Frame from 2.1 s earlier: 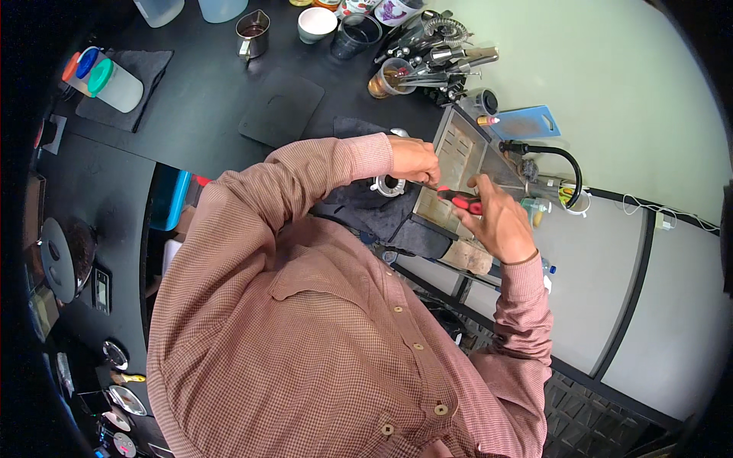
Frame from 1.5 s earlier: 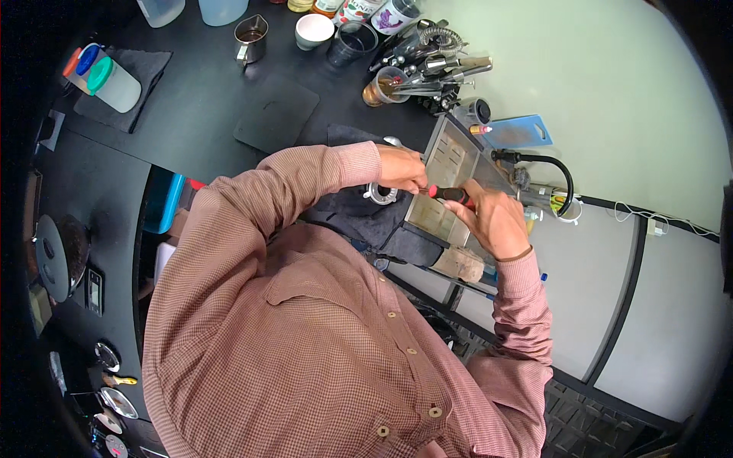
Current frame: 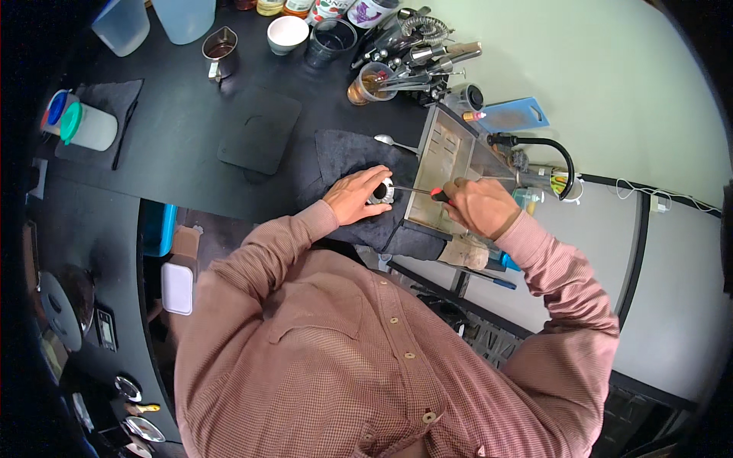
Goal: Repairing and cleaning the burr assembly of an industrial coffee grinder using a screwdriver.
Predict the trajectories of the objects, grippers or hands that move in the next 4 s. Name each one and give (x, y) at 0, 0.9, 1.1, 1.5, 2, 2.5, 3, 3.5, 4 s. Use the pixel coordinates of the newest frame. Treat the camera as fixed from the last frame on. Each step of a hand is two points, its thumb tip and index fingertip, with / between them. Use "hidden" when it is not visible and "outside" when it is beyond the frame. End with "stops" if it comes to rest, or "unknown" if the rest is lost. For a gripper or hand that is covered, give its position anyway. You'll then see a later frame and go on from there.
red and black screwdriver: (436, 195) (426, 184) (458, 195) (410, 257) (347, 357) (320, 446) outside outside (228, 448)
left hand: (387, 211)/(389, 172) (386, 209)/(389, 175) (376, 209)/(369, 156) (334, 260)/(333, 259) (289, 422)/(285, 408) outside outside outside (151, 416)/(148, 412)
right hand: (450, 208)/(455, 198) (434, 193)/(456, 190) (458, 211)/(473, 203) (424, 269)/(416, 252) (370, 355)/(354, 338) (328, 446)/(314, 436) outside outside/(223, 456) (233, 456)/(237, 443)

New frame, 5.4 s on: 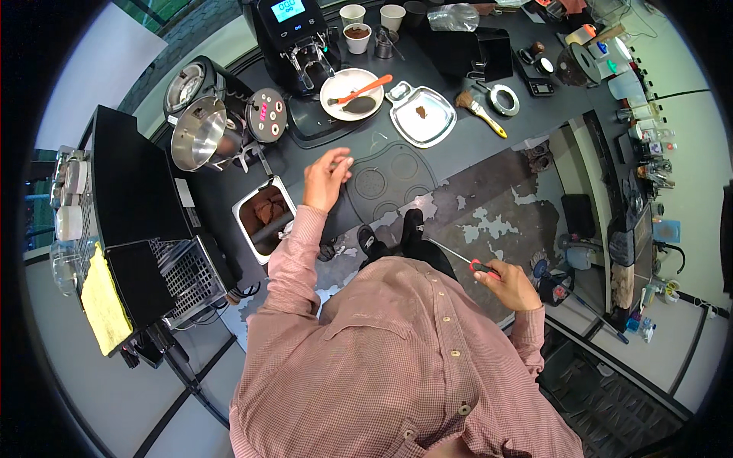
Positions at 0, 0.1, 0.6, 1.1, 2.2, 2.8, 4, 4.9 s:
red and black screwdriver: (473, 264) (475, 268) (475, 271) (480, 281) (564, 292) (603, 277) (641, 244) (640, 239)
left hand: (352, 161)/(351, 152) (354, 170)/(353, 162) (371, 169)/(372, 163) (362, 165)/(362, 161) (475, 110)/(471, 104) (599, 198)/(598, 195) (631, 197)/(632, 197) (630, 196)/(630, 197)
right hand: (477, 276)/(485, 271) (478, 278)/(487, 274) (479, 281)/(487, 277) (483, 291)/(492, 288) (561, 299)/(555, 302) (601, 286)/(599, 285) (642, 249)/(642, 251) (641, 245)/(639, 248)

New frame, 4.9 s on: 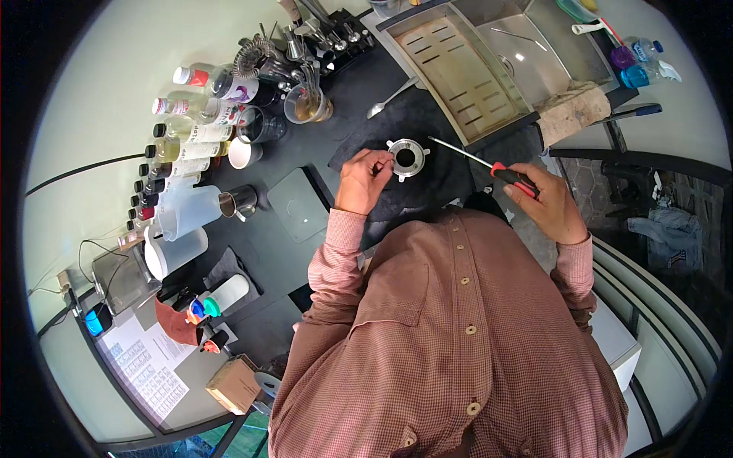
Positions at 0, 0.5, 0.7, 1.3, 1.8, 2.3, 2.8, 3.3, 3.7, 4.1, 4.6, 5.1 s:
red and black screwdriver: (495, 169) (493, 171) (496, 171) (490, 179) (458, 170) (450, 164) (420, 157) (402, 144) (401, 152) (402, 152) (393, 159) (395, 156)
left hand: (390, 165)/(390, 156) (391, 169)/(387, 161) (392, 167)/(387, 161) (394, 167)/(392, 159) (397, 164)/(394, 155) (399, 162)/(396, 154) (400, 163)/(397, 154) (403, 163)/(397, 153) (406, 163)/(400, 155) stops
right hand: (510, 191)/(514, 170) (508, 190)/(513, 170) (510, 191)/(514, 172) (506, 197)/(508, 174) (477, 187)/(477, 163) (470, 179)/(468, 154) (444, 165)/(442, 146) (404, 143)/(418, 121) (416, 154)/(412, 127) (412, 152)/(417, 127) (396, 160)/(409, 129) (393, 152)/(420, 122)

